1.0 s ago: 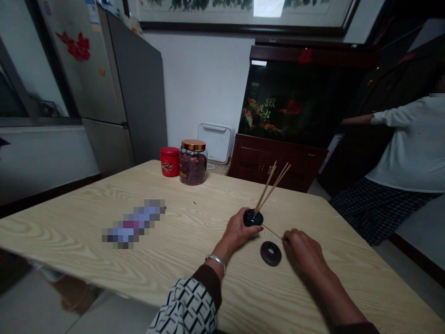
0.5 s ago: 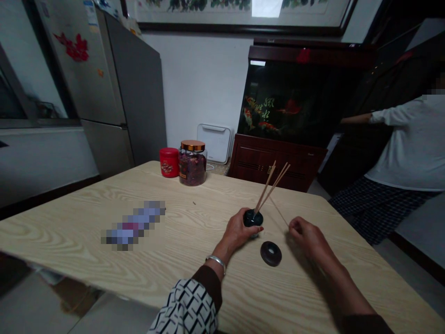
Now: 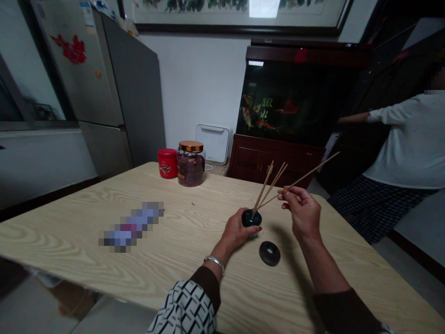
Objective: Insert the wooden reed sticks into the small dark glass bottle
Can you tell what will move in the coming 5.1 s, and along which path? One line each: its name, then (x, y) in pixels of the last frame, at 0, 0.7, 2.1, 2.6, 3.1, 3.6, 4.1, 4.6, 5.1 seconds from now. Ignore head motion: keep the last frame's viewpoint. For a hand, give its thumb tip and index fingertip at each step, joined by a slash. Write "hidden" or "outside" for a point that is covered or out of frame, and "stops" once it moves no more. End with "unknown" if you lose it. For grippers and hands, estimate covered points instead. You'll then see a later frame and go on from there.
small dark glass bottle: (251, 220) (251, 219) (252, 203) (252, 203) (252, 203) (252, 203) (252, 203) (250, 217) (250, 223)
bunch of wooden reed sticks: (268, 186) (268, 186) (268, 186) (268, 186) (268, 186) (268, 186) (268, 186) (269, 183) (293, 163)
wooden reed stick: (296, 183) (268, 187) hidden hidden hidden hidden hidden hidden hidden
left hand: (261, 229)/(252, 211) (260, 229)/(251, 212) (246, 223)/(247, 217) (264, 215)/(256, 177) (284, 176)/(262, 88) (257, 207)/(252, 148) (256, 208)/(244, 193) (255, 222)/(249, 204) (258, 234)/(250, 214)
right hand: (284, 190)/(286, 189) (259, 200)/(259, 204) (264, 221)/(266, 225) (329, 206)/(315, 175) outside/(415, 97) (377, 210)/(344, 154) (266, 191)/(263, 191) (254, 205)/(249, 203) (281, 177)/(275, 187)

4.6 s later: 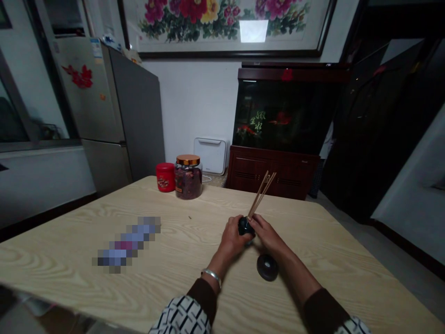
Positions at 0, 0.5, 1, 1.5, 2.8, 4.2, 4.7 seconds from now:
small dark glass bottle: (245, 228) (245, 235) (243, 236) (243, 236) (242, 238) (240, 238) (245, 233)
round dark bottle cap: (267, 267) (267, 267) (267, 267) (261, 209) (248, 224) (247, 225) (247, 218)
bunch of wooden reed sticks: (261, 194) (282, 174) (279, 248) (288, 257) stops
left hand: (251, 233)/(244, 215) (253, 246)/(245, 225) stops
right hand: (248, 216)/(245, 214) (273, 187)/(268, 197) (279, 249)/(280, 248) (253, 214)/(256, 201) (248, 205)/(252, 202) (245, 240)/(247, 212) (242, 242)/(249, 224)

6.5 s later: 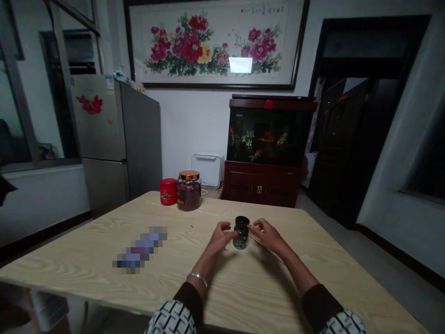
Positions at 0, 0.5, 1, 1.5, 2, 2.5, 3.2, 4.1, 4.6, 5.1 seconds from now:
round dark bottle cap: (242, 223) (240, 220) (241, 221) (247, 208) (251, 258) stops
wooden reed stick: hidden hidden hidden hidden hidden (269, 243) (260, 198) (241, 203) stops
left hand: (240, 229)/(232, 223) (248, 236)/(242, 225) stops
right hand: (249, 222)/(255, 225) (238, 225)/(240, 216) (238, 231)/(234, 211) (246, 216)/(242, 205) (253, 264)/(257, 253) (275, 245)/(275, 248) (265, 204)/(267, 204) (271, 237)/(270, 239) (275, 245)/(274, 245) (276, 240)/(276, 245)

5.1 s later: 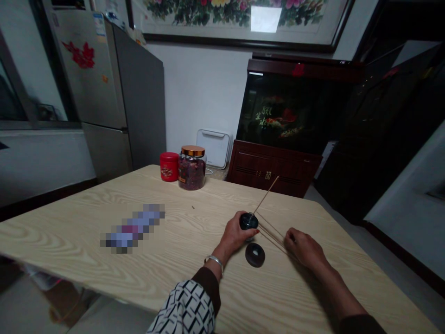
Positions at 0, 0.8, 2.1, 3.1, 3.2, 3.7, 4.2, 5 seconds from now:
wooden reed stick: (285, 238) (279, 185) (267, 191) stops
wooden reed stick: hidden hidden (321, 211) (262, 188) (261, 190) (265, 191) stops
wooden reed stick: hidden hidden hidden hidden hidden hidden (287, 249) (303, 196)
right hand: (290, 237)/(289, 242) (270, 195)/(270, 194) (319, 220)/(317, 221) (260, 197)/(259, 199) (257, 201)/(257, 203) (287, 244)/(285, 242) (291, 251)/(288, 253) (291, 202)/(293, 202)

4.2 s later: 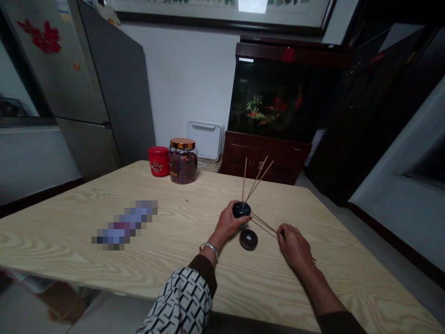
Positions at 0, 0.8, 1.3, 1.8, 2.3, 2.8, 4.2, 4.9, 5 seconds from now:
wooden reed stick: (278, 233) (292, 182) (262, 177) (256, 180) (256, 180) (256, 180) hidden hidden hidden
wooden reed stick: hidden hidden hidden hidden (276, 235) (280, 224) (256, 183) hidden hidden
wooden reed stick: hidden hidden hidden hidden hidden (271, 233) hidden (274, 231) (279, 225)
right hand: (282, 234)/(280, 236) (280, 188)/(283, 188) (255, 187)/(256, 187) (265, 214)/(263, 214) (281, 235)/(279, 239) (286, 230)/(282, 227) (251, 197)/(251, 199) (280, 231)/(277, 234) (283, 226)/(281, 229)

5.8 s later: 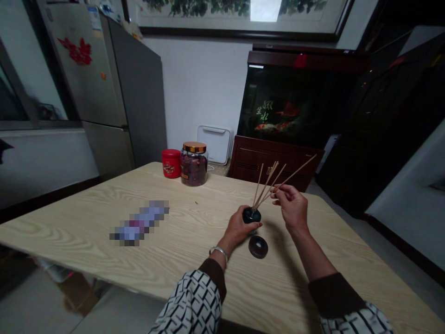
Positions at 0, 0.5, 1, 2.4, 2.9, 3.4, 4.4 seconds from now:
small dark glass bottle: (252, 217) (251, 217) (251, 218) (251, 212) (252, 204) stops
bunch of wooden reed sticks: (266, 186) (266, 186) (266, 186) (266, 180) (266, 173) stops
wooden reed stick: (284, 183) (271, 183) (267, 186) hidden hidden hidden hidden
left hand: (261, 225)/(252, 209) (260, 225)/(251, 208) (259, 225)/(252, 209) (235, 204)/(238, 211) (242, 211)/(242, 217) (258, 195)/(254, 172) (248, 220)/(243, 166)
right hand: (276, 188)/(276, 187) (265, 192)/(264, 194) (259, 199)/(259, 202) (249, 214)/(254, 204) (259, 215)/(262, 211) (309, 198)/(298, 176) (355, 226)/(337, 175)

